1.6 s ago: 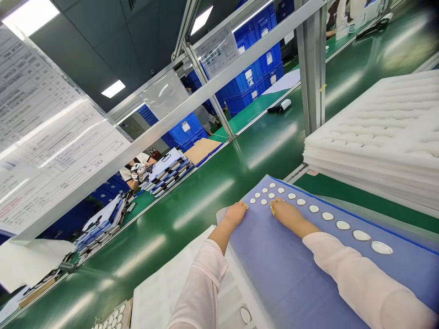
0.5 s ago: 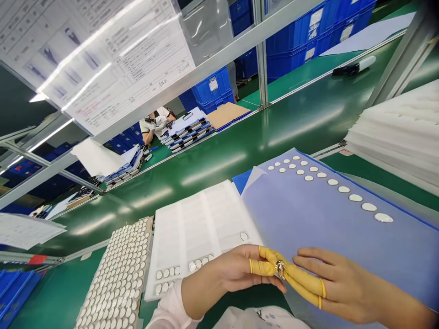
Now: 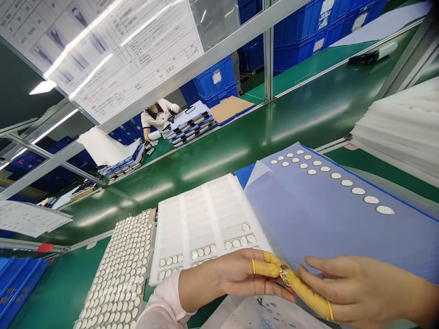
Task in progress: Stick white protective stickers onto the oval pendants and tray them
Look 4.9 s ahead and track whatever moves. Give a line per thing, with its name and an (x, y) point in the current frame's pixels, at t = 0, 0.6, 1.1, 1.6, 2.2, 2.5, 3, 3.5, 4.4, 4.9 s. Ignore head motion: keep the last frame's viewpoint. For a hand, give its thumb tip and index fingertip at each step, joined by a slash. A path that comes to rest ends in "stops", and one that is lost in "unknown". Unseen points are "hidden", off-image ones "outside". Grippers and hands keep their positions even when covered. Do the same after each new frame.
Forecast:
oval gold pendant with white backing: (283, 273) (280, 278) (276, 272) (271, 262) (264, 260) (264, 257) (265, 257) (255, 262) hidden hidden
oval gold pendant with white backing: (286, 275) (284, 280) (280, 275) (275, 264) (268, 261) (268, 257) (271, 259) (276, 264) (246, 232) hidden
left hand: (280, 269)/(291, 276) (286, 305)/(271, 265) (281, 288)/(269, 265) (265, 262)/(267, 249) (271, 272)/(268, 261) (268, 267)/(269, 250) (269, 267)/(267, 247) (261, 275)/(249, 255) (227, 236)/(232, 231) (224, 236)/(231, 233)
right hand: (319, 300)/(292, 322) (308, 275)/(289, 284) (289, 262)/(283, 279) (272, 267)/(263, 256) (275, 261)/(258, 252) (275, 254)/(267, 252) (270, 261)/(266, 260) (277, 273)/(266, 252) (247, 236)/(243, 230) (240, 233)/(241, 230)

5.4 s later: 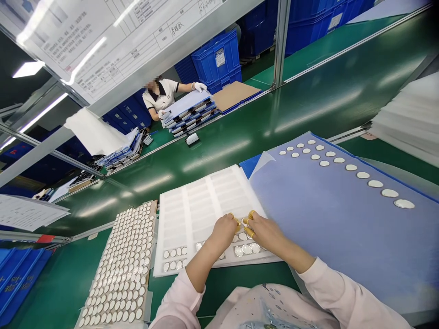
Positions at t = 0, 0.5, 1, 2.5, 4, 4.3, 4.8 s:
oval gold pendant with white backing: (324, 163) (324, 163) (324, 163) hidden (314, 285) (307, 281) (298, 269)
oval gold pendant with white backing: (404, 204) (404, 204) (404, 204) (413, 207) (320, 287) (313, 285) (302, 274)
left hand: (229, 227)/(234, 230) (230, 222)/(233, 227) (232, 223)/(237, 226) (343, 171)/(339, 167) (330, 310)/(300, 278) (314, 299)/(299, 266) (285, 274)/(302, 265)
right hand: (247, 228)/(249, 227) (251, 227)/(248, 225) (345, 229)/(333, 226) (411, 209)/(402, 213) (322, 292)/(325, 308) (325, 275)/(318, 287) (296, 269)/(300, 278)

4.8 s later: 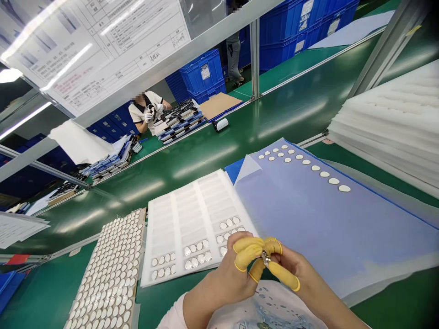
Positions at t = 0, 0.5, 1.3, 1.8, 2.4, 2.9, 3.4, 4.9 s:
oval gold pendant with white backing: (264, 256) (260, 257) (245, 270) (242, 267) (225, 247) (201, 232) hidden hidden
oval gold pendant with white backing: (268, 260) (264, 258) (267, 271) (261, 268) (249, 245) (216, 226) stops
oval gold pendant with white backing: (334, 181) (334, 181) (334, 181) (334, 181) (334, 181) (334, 181) (334, 181) (318, 189)
left hand: (256, 263)/(265, 251) (262, 256)/(259, 249) (247, 295)/(247, 260) (247, 292)/(243, 259) (229, 251)/(228, 245) (201, 236)/(200, 230) (205, 237)/(210, 230) (313, 193)/(317, 196)
right hand: (263, 256)/(268, 265) (264, 261)/(254, 247) (269, 280)/(266, 264) (262, 274)/(261, 260) (246, 251)/(244, 242) (217, 231)/(220, 229) (231, 231)/(227, 228) (339, 188)/(342, 196)

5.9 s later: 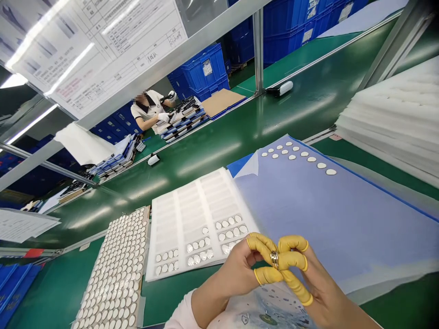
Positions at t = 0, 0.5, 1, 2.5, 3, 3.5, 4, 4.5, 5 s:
oval gold pendant with white backing: (273, 259) (260, 266) (257, 258) (226, 264) (195, 234) (187, 234) (194, 235) stops
oval gold pendant with white backing: (276, 260) (263, 267) (260, 260) (239, 263) (218, 237) (198, 232) stops
oval gold pendant with white backing: (321, 165) (321, 165) (321, 165) (321, 165) (321, 165) (321, 165) (321, 165) (321, 165) (313, 175)
left hand: (288, 282)/(265, 261) (268, 280)/(260, 250) (250, 257)/(256, 239) (217, 274)/(227, 255) (195, 235)/(196, 228) (188, 237)/(190, 237) (186, 230)/(191, 226) (275, 190)/(282, 191) (322, 168)/(327, 172)
right hand: (289, 266)/(278, 270) (270, 256)/(267, 263) (258, 261)/(257, 259) (244, 273)/(240, 257) (219, 242)/(218, 239) (200, 238)/(200, 231) (215, 233)/(214, 231) (323, 172)/(327, 170) (324, 177)/(331, 175)

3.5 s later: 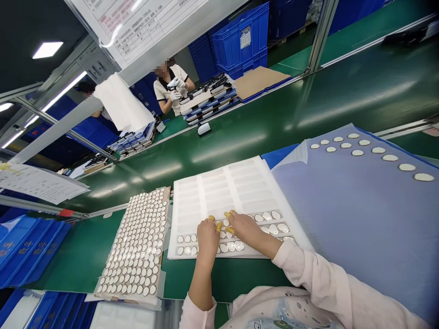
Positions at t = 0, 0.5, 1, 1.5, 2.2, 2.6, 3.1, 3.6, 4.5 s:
oval gold pendant with white backing: (407, 167) (407, 167) (407, 167) (401, 178) (390, 198) (402, 238) (367, 264) (349, 273) (336, 273)
oval gold pendant with white backing: (424, 176) (424, 176) (424, 176) (417, 177) (407, 178) (409, 242) (361, 263) (356, 276) (338, 274)
left hand: (214, 225)/(215, 225) (214, 219)/(218, 215) (339, 189)/(347, 192) (410, 171)/(417, 177) (383, 201)/(389, 202) (409, 246)/(391, 246) (385, 289)/(354, 271) (345, 284)/(340, 254) (345, 267)/(327, 267)
right hand: (227, 228)/(227, 221) (252, 228)/(249, 224) (413, 176)/(418, 174) (409, 183)/(419, 181) (403, 181)/(399, 185) (418, 254)/(406, 258) (377, 281)/(358, 279) (375, 275)/(353, 273) (329, 274)/(313, 254)

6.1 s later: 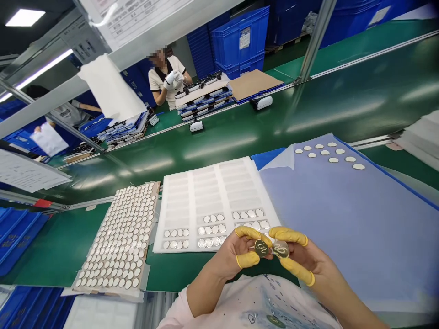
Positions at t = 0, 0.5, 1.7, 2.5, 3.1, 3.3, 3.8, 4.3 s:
oval gold pendant with white backing: (261, 248) (185, 221) hidden hidden (190, 222) stops
oval gold pendant with white backing: (281, 249) (202, 219) hidden hidden hidden (213, 222) stops
oval gold pendant with white backing: (312, 154) (312, 154) (312, 154) (312, 171) (312, 191) (308, 205) (316, 251) (314, 264)
oval gold pendant with white backing: (333, 160) (333, 160) (333, 160) (329, 160) (326, 160) (309, 187) (315, 252) (315, 265)
left hand: (261, 262)/(257, 239) (185, 223)/(185, 217) (262, 201)/(275, 204) (325, 160)/(321, 156) (316, 197)/(311, 196) (323, 206)/(302, 208) (329, 267)/(312, 259) (332, 288)/(301, 256)
right hand: (283, 255)/(276, 238) (207, 225)/(207, 221) (320, 160)/(323, 156) (326, 166)/(332, 162) (320, 159)/(322, 156) (312, 187)/(307, 191) (316, 260)/(319, 267) (319, 274)/(321, 281)

